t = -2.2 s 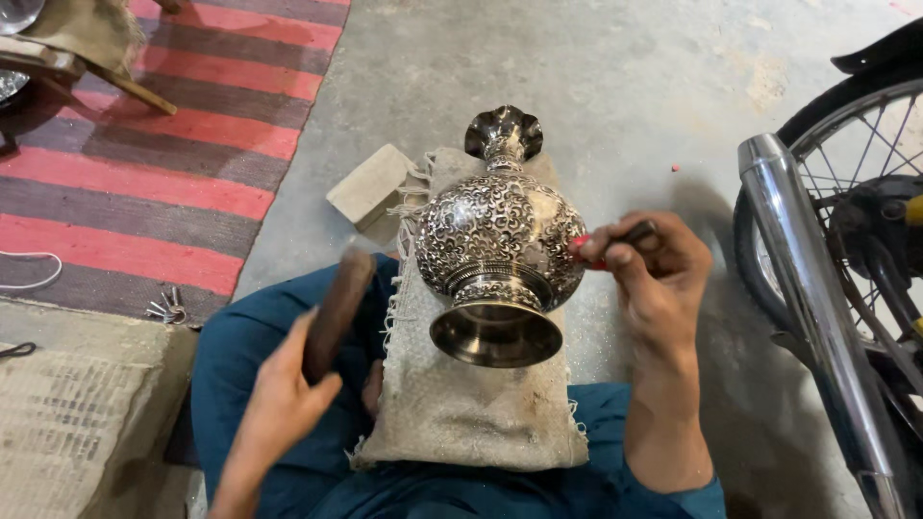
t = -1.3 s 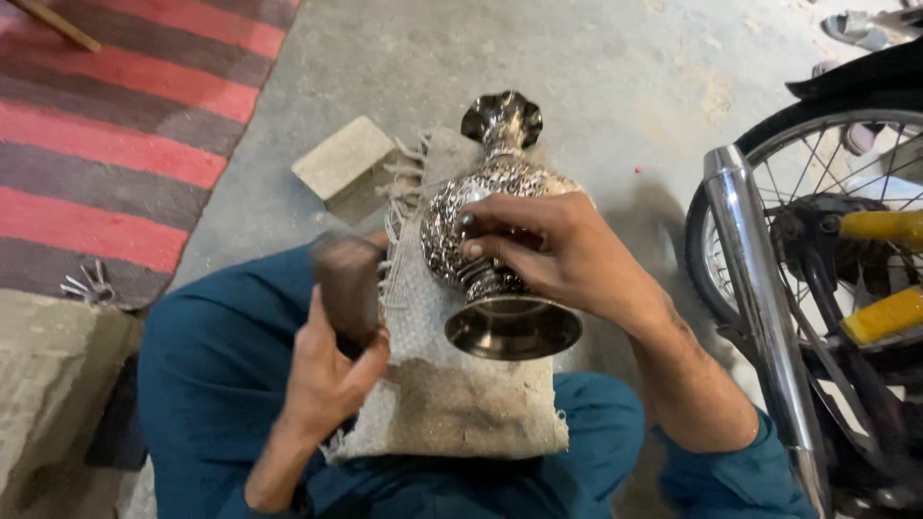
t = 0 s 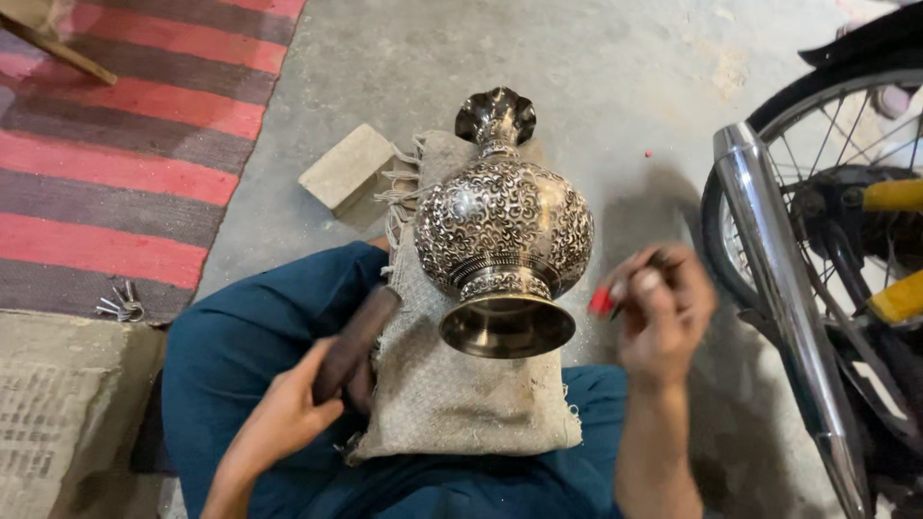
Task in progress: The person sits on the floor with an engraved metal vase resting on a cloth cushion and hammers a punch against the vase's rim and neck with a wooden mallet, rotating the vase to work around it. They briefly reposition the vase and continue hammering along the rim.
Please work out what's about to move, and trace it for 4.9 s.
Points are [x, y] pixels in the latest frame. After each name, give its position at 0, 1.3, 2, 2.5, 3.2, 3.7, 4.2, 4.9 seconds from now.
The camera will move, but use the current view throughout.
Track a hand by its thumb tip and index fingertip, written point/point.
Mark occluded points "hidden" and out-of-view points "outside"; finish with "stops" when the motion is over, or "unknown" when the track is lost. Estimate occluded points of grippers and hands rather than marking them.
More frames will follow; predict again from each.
engraved metal vase: [502, 228] [557, 247] [619, 289] stops
dark wooden mallet stick: [343, 358] hidden [437, 394] [457, 345] [475, 332] [498, 317] [449, 302] [437, 310]
metal punch with red band: [623, 285] [683, 327] [690, 277] [599, 289] [586, 285] [587, 283] [566, 283] [551, 283]
left hand: [345, 398]/[340, 335] [601, 289]/[578, 220] [446, 428]/[428, 403] [506, 369]/[482, 330] [482, 370]/[459, 313] [477, 352]/[480, 288] [452, 349]/[454, 282] [425, 350]/[420, 278]
right hand: [644, 276]/[642, 270] [678, 335]/[679, 331] [706, 298]/[684, 262] [607, 309]/[587, 274] [601, 304]/[580, 280] [595, 304]/[571, 284] [571, 303]/[555, 288] [562, 309]/[543, 284]

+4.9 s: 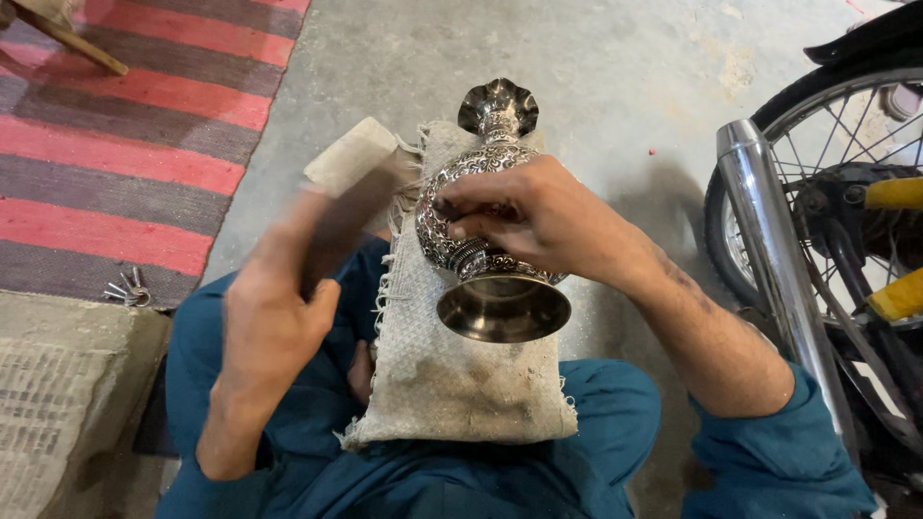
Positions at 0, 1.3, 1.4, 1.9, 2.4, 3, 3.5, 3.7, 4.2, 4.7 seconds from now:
dark wooden mallet stick: [335, 234] [322, 221] [356, 249] [354, 241] [330, 235] [345, 199] [357, 199] [335, 185] [347, 179] [383, 187]
metal punch with red band: [447, 206] [490, 213] [490, 218] [496, 215] [491, 212] [490, 209] [492, 207] [497, 208] [506, 209] [518, 210]
left hand: [325, 280]/[308, 192] [329, 267]/[294, 170] [337, 282]/[327, 183] [336, 269]/[342, 175] [321, 266]/[339, 170] [334, 263]/[337, 156] [324, 250]/[351, 155] [334, 247]/[339, 140] [341, 253]/[357, 153] [340, 237]/[385, 141]
right hand: [457, 234]/[440, 207] [496, 245]/[477, 211] [495, 245]/[481, 215] [496, 243]/[481, 218] [491, 244]/[484, 223] [495, 240]/[483, 208] [501, 237]/[486, 207] [499, 237]/[488, 202] [508, 236]/[498, 208] [516, 235]/[510, 200]

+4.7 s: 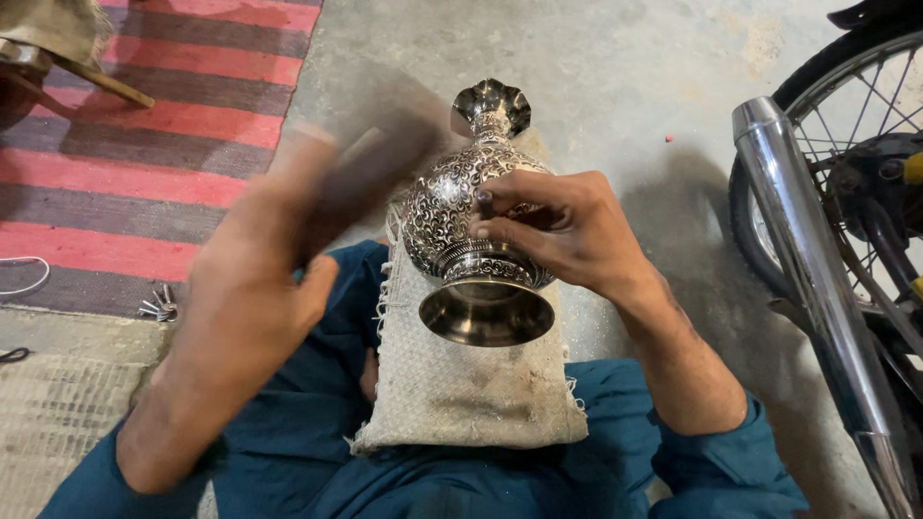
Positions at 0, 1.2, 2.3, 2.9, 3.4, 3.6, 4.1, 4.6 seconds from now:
dark wooden mallet stick: [343, 190] [393, 182] [383, 193] [422, 185] [402, 183] [463, 154] [460, 173] [451, 171]
metal punch with red band: [483, 205] [507, 202] hidden [532, 206] [529, 221] [546, 207] [551, 209] [559, 212]
left hand: [311, 238]/[335, 149] [328, 219]/[375, 136] [365, 206]/[414, 120] [366, 193]/[425, 108] [374, 192]/[446, 107] [377, 187]/[456, 104] [404, 185]/[473, 107] [429, 184]/[503, 107]
right hand: [482, 230]/[475, 196] [507, 226]/[497, 199] [520, 228]/[516, 204] [526, 227]/[525, 203] [539, 226]/[538, 204] [543, 228]/[539, 204] [550, 227]/[548, 205] [557, 231]/[555, 211]

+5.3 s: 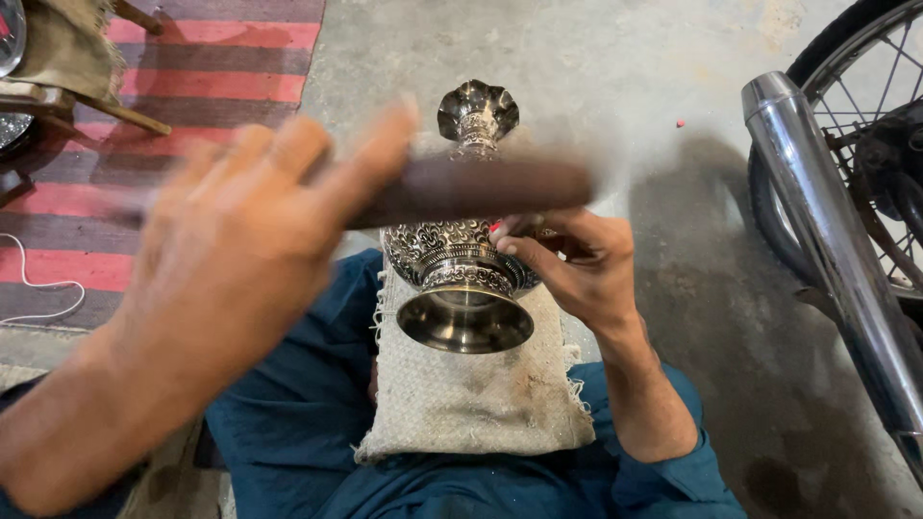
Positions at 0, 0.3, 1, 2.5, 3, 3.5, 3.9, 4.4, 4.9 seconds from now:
engraved metal vase: [469, 221] [469, 221] [469, 221] [469, 221] [489, 219] [535, 212] [544, 209] [484, 257] [473, 280]
dark wooden mallet stick: [353, 196] [308, 182] [347, 175] [307, 329] [321, 428] stops
metal punch with red band: [512, 223] [506, 235] [519, 234] [649, 273] [536, 347] [592, 336] [609, 325] hidden hidden
left hand: [341, 195]/[401, 119] [342, 183]/[409, 113] [378, 196]/[433, 111] [310, 379]/[291, 331] [341, 342]/[338, 292] [431, 119]/[464, 91] [453, 148]/[486, 149] [424, 149]/[418, 142] [401, 177]/[429, 180]
right hand: [512, 240]/[513, 221] [517, 242]/[515, 229] [527, 242]/[532, 223] [656, 271]/[658, 262] [516, 321]/[524, 322] [571, 314]/[563, 311] [587, 305]/[577, 308] [543, 367]/[536, 350] [533, 375]/[535, 361]

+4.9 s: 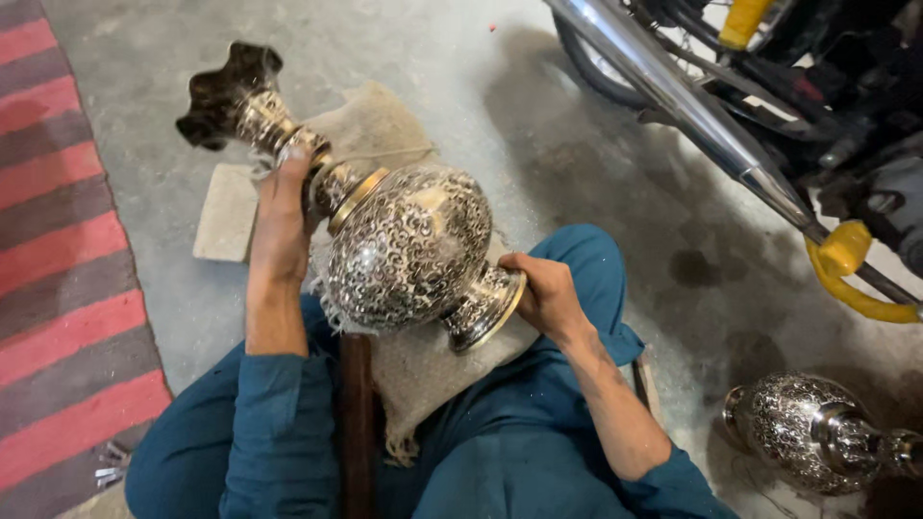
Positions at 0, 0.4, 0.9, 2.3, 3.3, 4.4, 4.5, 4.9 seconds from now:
engraved metal vase: [404, 242] [397, 249] [374, 254] [387, 260] [366, 228] [311, 102] [314, 109] [382, 142]
metal punch with red band: hidden hidden hidden hidden [502, 213] [607, 330] [599, 310] [569, 239]
thin off-white cord: [378, 154] [378, 154] [378, 154] [413, 160] [459, 153] [539, 359] [537, 348] [573, 354]
left hand: [294, 157]/[320, 152] [227, 169]/[254, 158] [173, 168]/[222, 152] [216, 139]/[254, 130] [215, 73]/[223, 79] [455, 173]/[465, 139] [474, 203]/[494, 197] [504, 277]/[505, 263]
right hand: [506, 277]/[501, 264] [490, 272]/[490, 247] [486, 257]/[484, 240] [450, 153]/[422, 129] [491, 243]/[484, 240] [589, 385]/[582, 370] [598, 382]/[595, 362] [564, 370]/[545, 361]

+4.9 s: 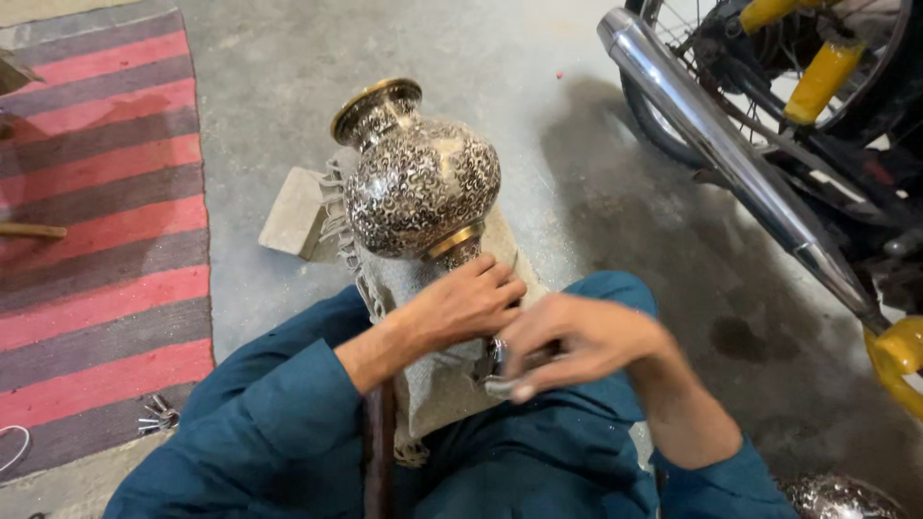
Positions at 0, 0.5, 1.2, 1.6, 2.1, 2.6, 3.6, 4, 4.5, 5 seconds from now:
engraved metal vase: [423, 190] [425, 193] [423, 194] [423, 194] [423, 194] [391, 187] [330, 170] stops
dark wooden mallet stick: [378, 444] [378, 444] [378, 444] [378, 444] [378, 444] [378, 444] [255, 325] outside [30, 112] outside
metal punch with red band: [556, 298] [547, 233] hidden hidden hidden [484, 22] [271, 36] [265, 47] [244, 48] [235, 46]
thin off-white cord: [500, 386] [493, 279] [437, 243] [404, 256] [298, 249] stops
left hand: [504, 318]/[507, 306] [475, 339]/[508, 317] [386, 283]/[388, 271] [414, 285]/[407, 275] [264, 172]/[272, 154] [310, 61]/[324, 64] [312, 376]/[306, 376] [233, 293]/[184, 265] [244, 248]/[223, 202] [194, 214]/[167, 130]
right hand: [522, 405]/[510, 395] [522, 246]/[514, 238] [499, 148]/[490, 158] [433, 216]/[434, 216] [504, 192]/[502, 191] [483, 27]/[478, 5] [280, 66]/[255, 23] [271, 75]/[254, 31] [253, 68]/[241, 33] [243, 69]/[233, 32]

